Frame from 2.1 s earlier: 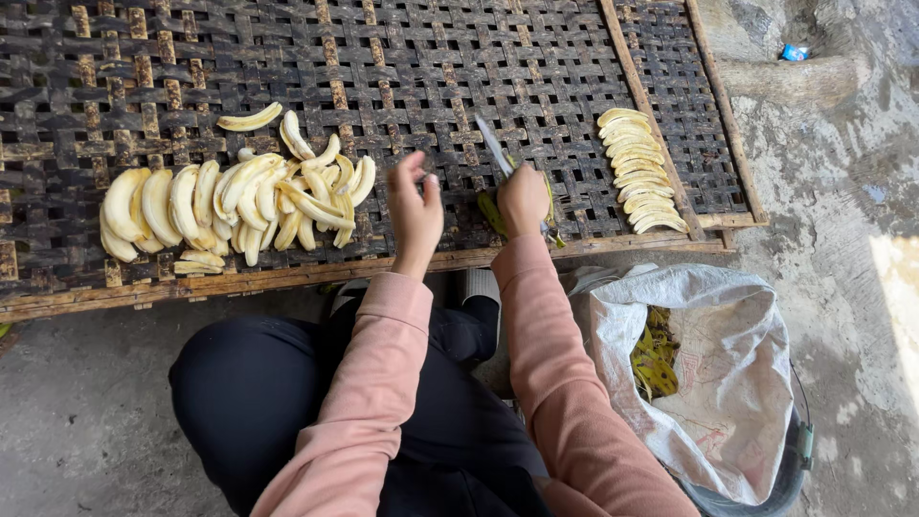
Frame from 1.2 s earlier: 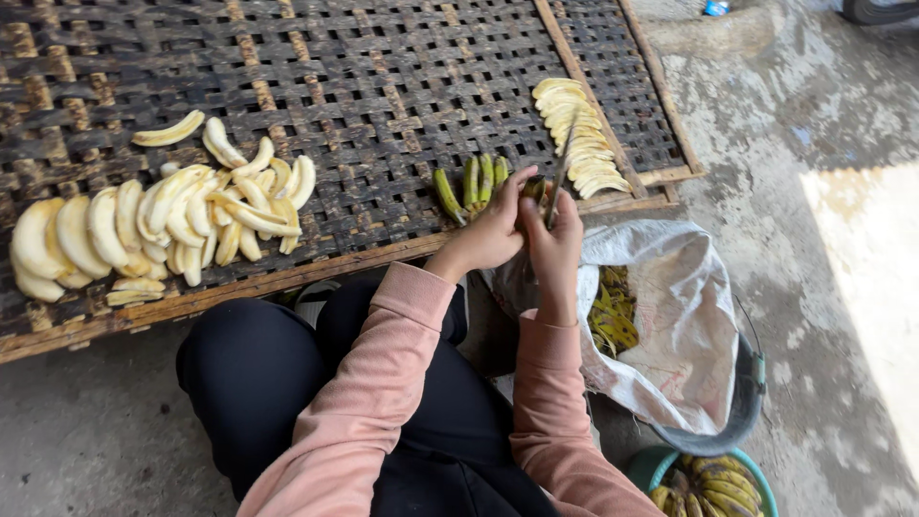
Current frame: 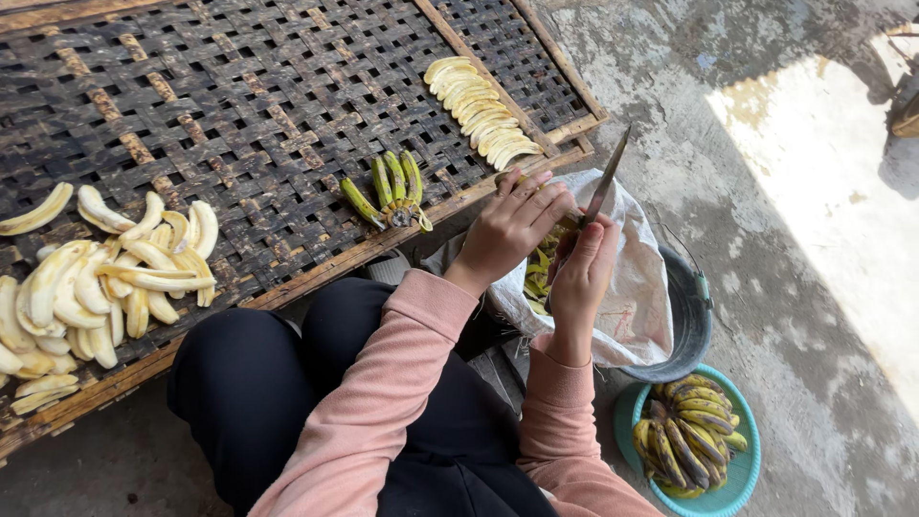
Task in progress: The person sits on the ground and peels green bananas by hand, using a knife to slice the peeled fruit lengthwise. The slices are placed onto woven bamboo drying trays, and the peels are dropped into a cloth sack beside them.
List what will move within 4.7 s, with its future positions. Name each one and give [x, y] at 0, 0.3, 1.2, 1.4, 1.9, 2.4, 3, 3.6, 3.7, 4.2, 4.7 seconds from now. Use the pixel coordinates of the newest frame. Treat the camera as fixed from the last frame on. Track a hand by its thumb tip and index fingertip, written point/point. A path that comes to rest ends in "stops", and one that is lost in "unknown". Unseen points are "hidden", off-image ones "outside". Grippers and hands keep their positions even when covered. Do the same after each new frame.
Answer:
kitchen knife: [596, 201] [609, 237] [586, 228] [669, 229] [615, 228] [611, 233] [573, 254] [467, 254] [462, 252] [443, 219] [378, 195]
small green banana: [538, 201] [571, 223] [533, 212] [547, 230] [554, 238] [541, 238] [514, 214] [456, 210] [453, 211] [448, 217] [359, 190]
left hand: [552, 214]/[566, 194] [566, 228]/[582, 208] [531, 209]/[547, 210] [540, 224]/[560, 227] [548, 221]/[561, 228] [550, 259]/[558, 212] [511, 187]/[519, 176] [430, 174]/[453, 176] [426, 171]/[447, 177] [422, 179]/[444, 185] [373, 174]/[375, 170]
right hand: [595, 227]/[578, 219] [638, 238]/[595, 242] [561, 240]/[562, 239] [639, 231]/[636, 231] [582, 230]/[577, 222] [591, 230]/[583, 231] [583, 263]/[579, 231] [479, 273]/[473, 231] [475, 271]/[470, 231] [457, 240]/[450, 204] [383, 202]/[370, 151]

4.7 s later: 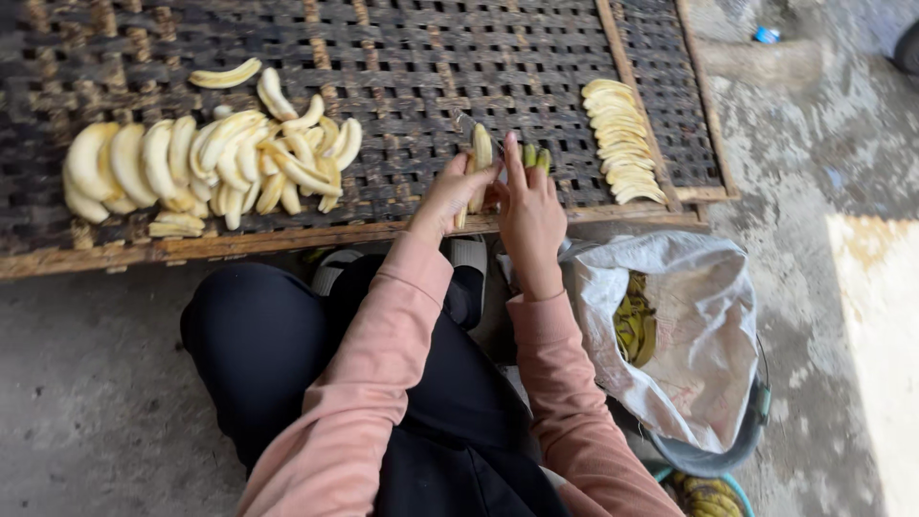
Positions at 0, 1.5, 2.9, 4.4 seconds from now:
kitchen knife: [500, 180] [552, 173] [680, 201] [635, 295]
small green banana: [478, 168] [253, 140] stops
green banana bunch with stem: [533, 159] [506, 190] [637, 191] hidden
small green banana: hidden hidden [495, 139] [632, 278]
small green banana: hidden hidden [503, 149] [457, 162]
left hand: [499, 159]/[499, 156] [505, 217]/[498, 163] [514, 160]/[491, 131] [634, 260]/[634, 268]
right hand: [500, 188]/[513, 137] [522, 177]/[527, 181] [642, 209]/[639, 209] [636, 305]/[658, 287]

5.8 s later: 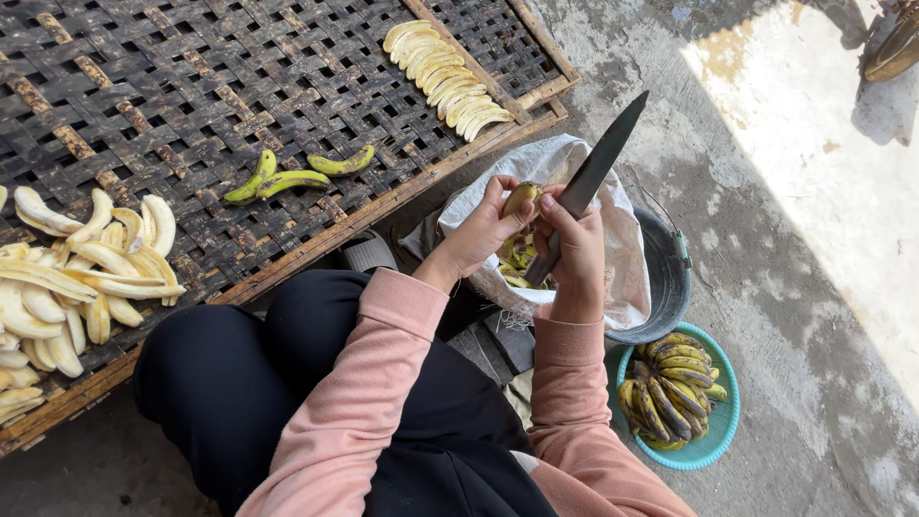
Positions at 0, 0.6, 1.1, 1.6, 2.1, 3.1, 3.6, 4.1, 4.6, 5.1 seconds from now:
kitchen knife: [583, 190] [577, 211] [579, 206] [574, 234] [466, 242] [362, 174] [324, 162] [295, 155] [345, 168] [414, 184]
small green banana: [520, 203] [474, 174] [520, 225] [473, 198] [452, 195] [321, 197] [70, 237] [83, 250] stops
small green banana: [293, 180] [293, 180] [293, 180] [293, 180] [293, 180] [293, 180] [293, 180] [321, 177] [328, 180] [371, 175]
left hand: [527, 202]/[522, 189] [479, 165]/[477, 156] [532, 216]/[543, 210] [464, 151]/[488, 162] [433, 158]/[451, 160] [352, 159]/[365, 146] [179, 182]/[106, 176] [287, 153]/[260, 151] [354, 172]/[365, 166] [412, 183]/[413, 170]
right hand: [547, 200]/[544, 194] [541, 226]/[555, 203] [569, 199]/[568, 203] [585, 242]/[576, 208] [479, 264]/[478, 221] [378, 192]/[363, 141] [350, 176]/[344, 160] [333, 180]/[328, 162] [384, 189]/[386, 166] [430, 207]/[436, 173]

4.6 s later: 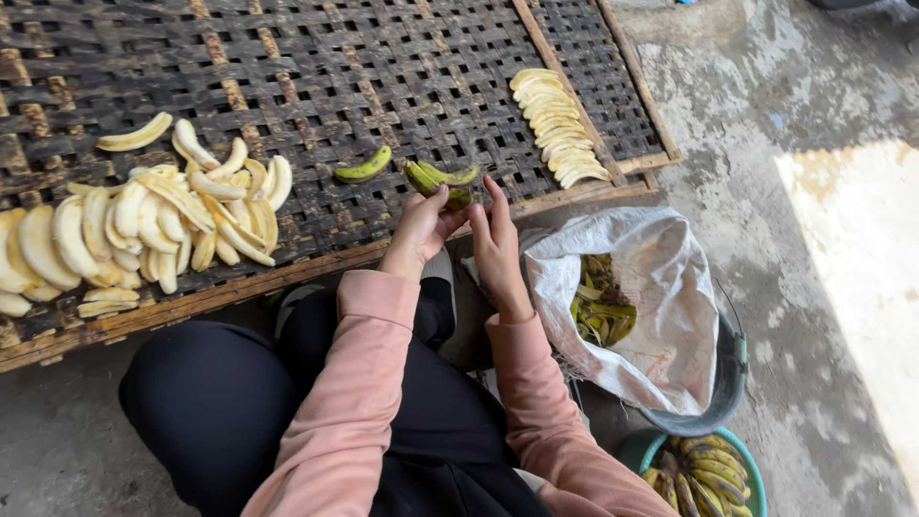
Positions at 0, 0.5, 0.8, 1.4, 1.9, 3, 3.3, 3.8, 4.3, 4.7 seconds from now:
kitchen knife: [441, 179] [506, 213] [518, 232] [611, 251] [671, 264] [659, 284] [694, 304] [684, 259] [533, 266] [503, 258]
small green banana: [435, 187] [478, 193] [510, 193] [596, 229] [612, 265] [597, 249] [563, 212] [586, 259] [530, 212] [502, 205]
left hand: [445, 186]/[456, 183] [499, 211]/[503, 199] [517, 201]/[526, 205] [587, 232]/[588, 253] [609, 284]/[612, 273] [586, 236]/[598, 236] [541, 203]/[552, 190] [579, 237]/[594, 219] [493, 173]/[522, 176] [467, 167]/[493, 171]
right hand: [473, 209]/[479, 188] [514, 238]/[529, 208] [528, 254]/[551, 218] [608, 261]/[607, 253] [667, 282]/[674, 281] [649, 271]/[633, 274] [674, 288]/[675, 278] [651, 267]/[644, 267] [539, 297]/[547, 252] [518, 285]/[517, 243]

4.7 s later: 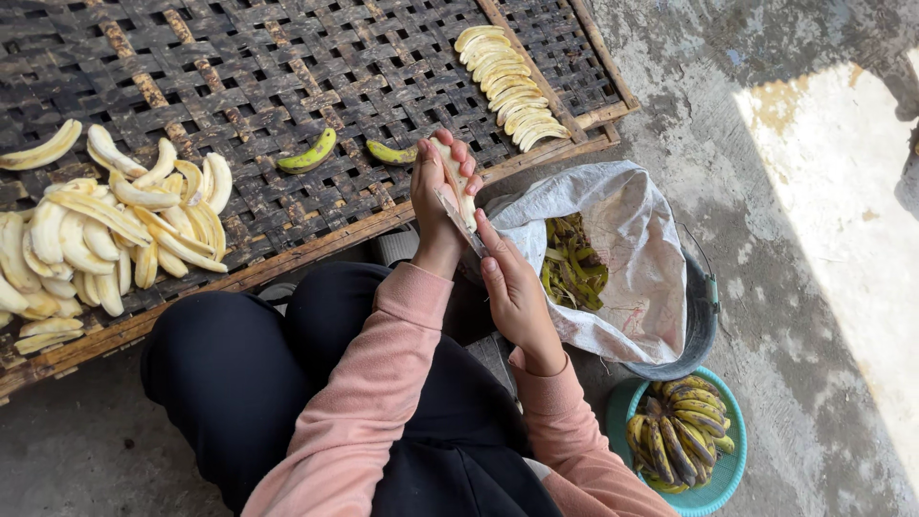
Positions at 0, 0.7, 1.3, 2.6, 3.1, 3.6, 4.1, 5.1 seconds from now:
kitchen knife: [467, 233] [412, 193] [318, 125] [530, 200] [607, 239] [632, 198] [631, 245] [634, 221]
small green banana: [454, 180] [402, 194] [241, 188] [134, 201] stops
small green banana: [310, 154] [310, 154] [310, 154] [499, 188] [536, 168] [580, 210] [528, 165] [561, 200]
left hand: [419, 142]/[446, 142] [399, 166]/[413, 161] [268, 163]/[260, 150] [512, 209]/[527, 191] [517, 152]/[541, 135] [576, 215]/[581, 195] [515, 157]/[524, 136] [564, 192]/[566, 184]
right hand: [485, 259]/[479, 216] [431, 217]/[421, 178] [323, 145]/[319, 90] [540, 222]/[541, 196] [631, 230]/[593, 243] [596, 202]/[601, 197] [613, 232]/[607, 233] [614, 212]/[606, 214]

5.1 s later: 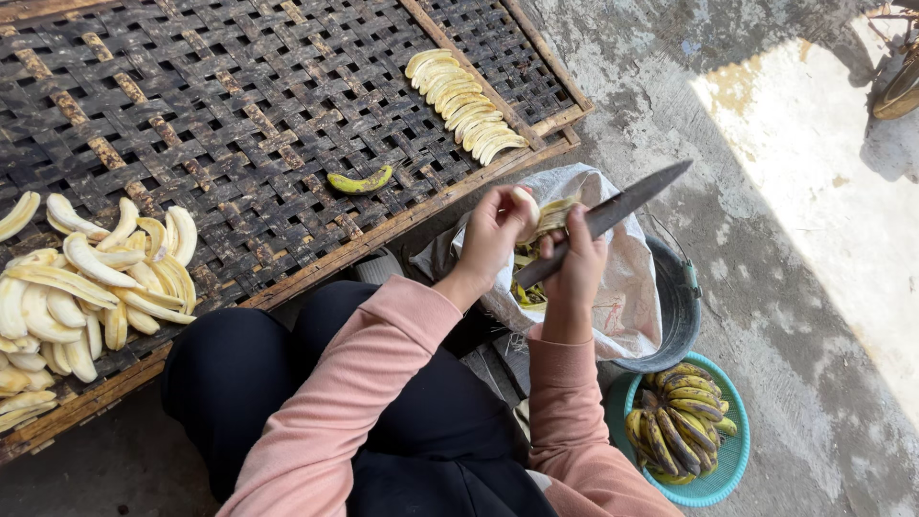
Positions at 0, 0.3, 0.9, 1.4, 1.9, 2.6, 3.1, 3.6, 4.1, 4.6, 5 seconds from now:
kitchen knife: [602, 218] [641, 246] [522, 234] [468, 248] [443, 241] [365, 194] [348, 154] [352, 171] [502, 190] [538, 251] [545, 214]
small green banana: [526, 208] [482, 180] [506, 215] [448, 195] [424, 198] [383, 221] [249, 228] [223, 234] stops
small green banana: [360, 182] [360, 182] [360, 182] [360, 182] [360, 182] [360, 182] [383, 176] [397, 172] [452, 186] [490, 199] [498, 207]
left hand: [528, 200]/[530, 192] [453, 168]/[472, 153] [501, 183]/[532, 192] [412, 156]/[439, 159] [384, 161]/[411, 162] [358, 185]/[375, 185] [251, 208]/[249, 197] [287, 173]/[229, 142] [449, 197]/[458, 176] [509, 228]/[517, 212] [507, 229]/[523, 209]
right hand: [580, 213]/[574, 216] [618, 232]/[611, 226] [502, 228]/[520, 204] [484, 266]/[479, 224] [459, 263]/[451, 222] [395, 230]/[380, 196] [357, 168]/[369, 122] [369, 189]/[369, 170] [497, 208]/[493, 174] [544, 271]/[552, 223] [553, 238]/[537, 226]

